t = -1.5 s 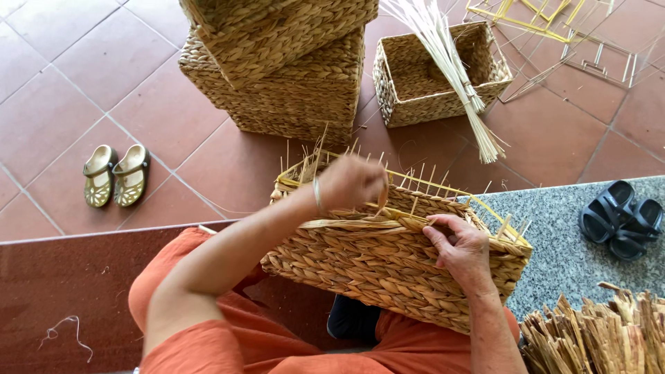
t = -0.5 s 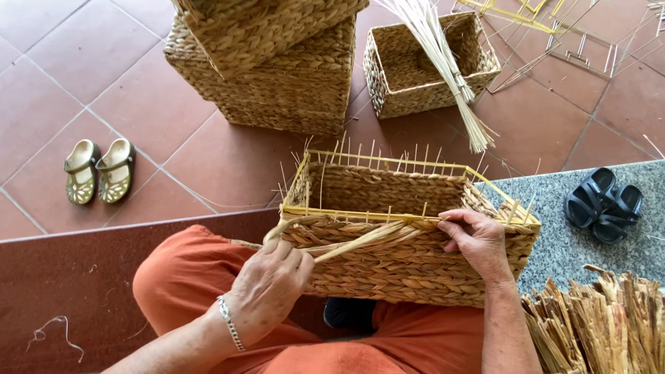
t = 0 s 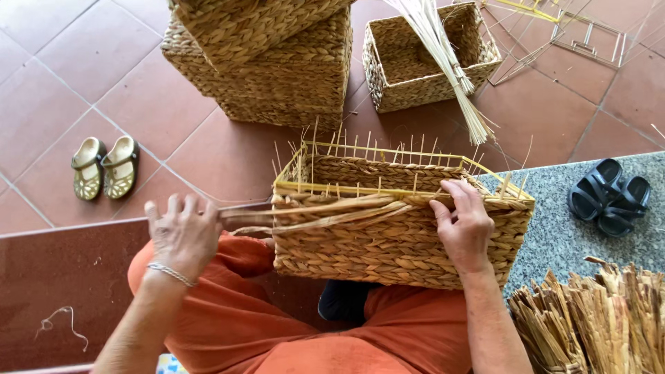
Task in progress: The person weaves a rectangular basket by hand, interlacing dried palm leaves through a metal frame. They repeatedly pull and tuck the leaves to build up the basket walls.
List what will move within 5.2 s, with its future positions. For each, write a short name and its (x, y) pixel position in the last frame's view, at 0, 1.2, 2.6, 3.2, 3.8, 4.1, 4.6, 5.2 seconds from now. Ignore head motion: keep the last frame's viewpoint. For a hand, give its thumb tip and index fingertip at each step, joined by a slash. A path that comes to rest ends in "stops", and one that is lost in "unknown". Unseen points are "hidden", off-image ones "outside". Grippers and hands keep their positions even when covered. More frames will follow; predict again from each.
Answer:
dried palm leaf strands: (327, 214) (325, 218) (351, 223) (339, 218) (317, 212) (308, 201) (305, 192) (322, 214)
left hand: (221, 221)/(217, 208) (379, 243)/(375, 210) (347, 210)/(348, 195) (322, 222)/(316, 220) (328, 213)/(323, 211) (354, 208)/(352, 199) (343, 220)/(352, 203) (304, 216)/(311, 208)
right hand: (435, 200)/(443, 185) (402, 211)/(397, 203) (388, 211)/(388, 204) (385, 194)/(393, 188) (375, 209)/(370, 200) (381, 206)/(375, 198) (367, 204)/(363, 201) (367, 196)/(375, 187)

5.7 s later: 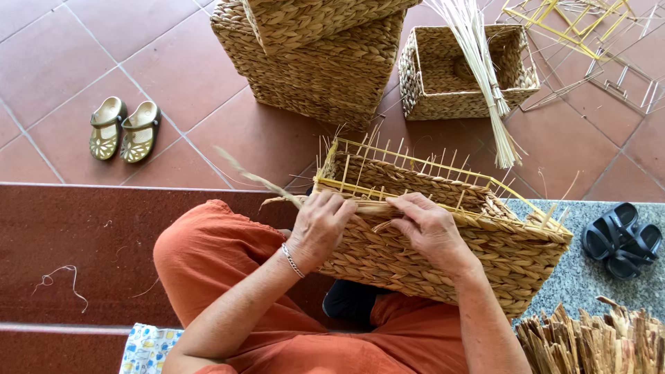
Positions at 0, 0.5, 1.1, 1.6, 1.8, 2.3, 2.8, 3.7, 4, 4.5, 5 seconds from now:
dried palm leaf strands: (353, 209) (341, 202) (338, 206) (347, 212) (340, 217) (341, 211) (326, 183) (329, 212) (327, 209) (307, 202) (297, 204)
left hand: (352, 209)/(352, 203) (350, 207)/(349, 194) (382, 208)/(385, 207) (348, 206)/(346, 191) (348, 216)/(346, 214) (332, 226)/(334, 215) (365, 211)/(365, 205) (332, 202)/(335, 202) (324, 202)/(318, 195) (330, 209)/(334, 198) (365, 190)/(360, 173)
right hand: (395, 223)/(389, 202) (389, 211)/(389, 201) (400, 207)/(396, 199) (386, 208)/(387, 204) (388, 200)/(389, 201) (382, 200)/(379, 194) (387, 209)/(384, 199) (374, 198)/(378, 199) (377, 194)/(385, 190) (368, 210)/(365, 197) (372, 202)/(371, 196)

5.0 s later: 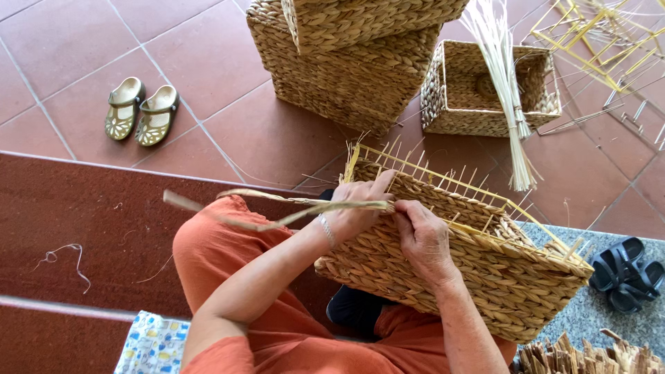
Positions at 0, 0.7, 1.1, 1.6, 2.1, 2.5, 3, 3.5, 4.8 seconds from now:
dried palm leaf strands: (317, 207) (346, 212) (345, 225) (320, 208) (323, 177) (303, 206) (318, 209) (330, 210) (349, 206)
left hand: (386, 200)/(381, 182) (368, 214)/(375, 194) (353, 215)/(345, 213) (334, 245)/(338, 233) (367, 196)/(365, 195) (365, 220)/(370, 215) (350, 207)/(342, 208) (342, 233)/(328, 227) (345, 217)/(354, 210)
right hand: (395, 214)/(394, 207) (389, 213)/(387, 205) (389, 205)/(390, 205) (386, 207)/(381, 198) (388, 211)/(385, 203) (380, 204)/(379, 197) (369, 201)/(375, 205) (373, 196)/(374, 193) (374, 225)/(367, 219)

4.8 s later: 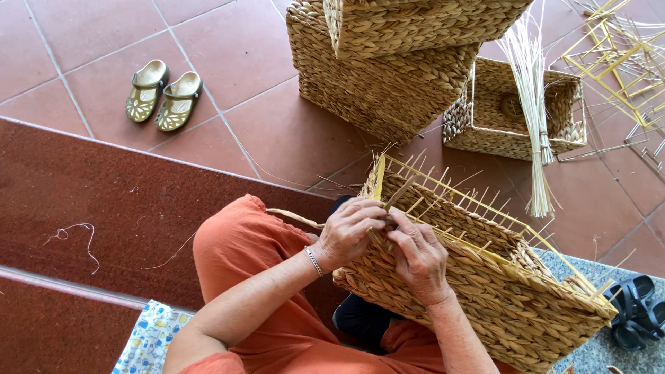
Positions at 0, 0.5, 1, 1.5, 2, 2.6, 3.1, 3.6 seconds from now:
dried palm leaf strands: (374, 216) (370, 218) (361, 228) (370, 227) (370, 223) (367, 218) (363, 216) (370, 207)
left hand: (368, 227)/(379, 221) (366, 209)/(375, 209) (384, 216)/(391, 215) (393, 191)/(385, 186) (372, 157)/(370, 149) (361, 132)/(362, 120) (386, 210)/(389, 206) (382, 198)/(386, 198)
right hand: (398, 239)/(393, 232) (393, 242)/(390, 232) (388, 246)/(390, 238) (392, 239)/(402, 236) (389, 228)/(402, 219) (397, 230)/(395, 217) (393, 224)/(401, 213) (393, 218)/(403, 208)

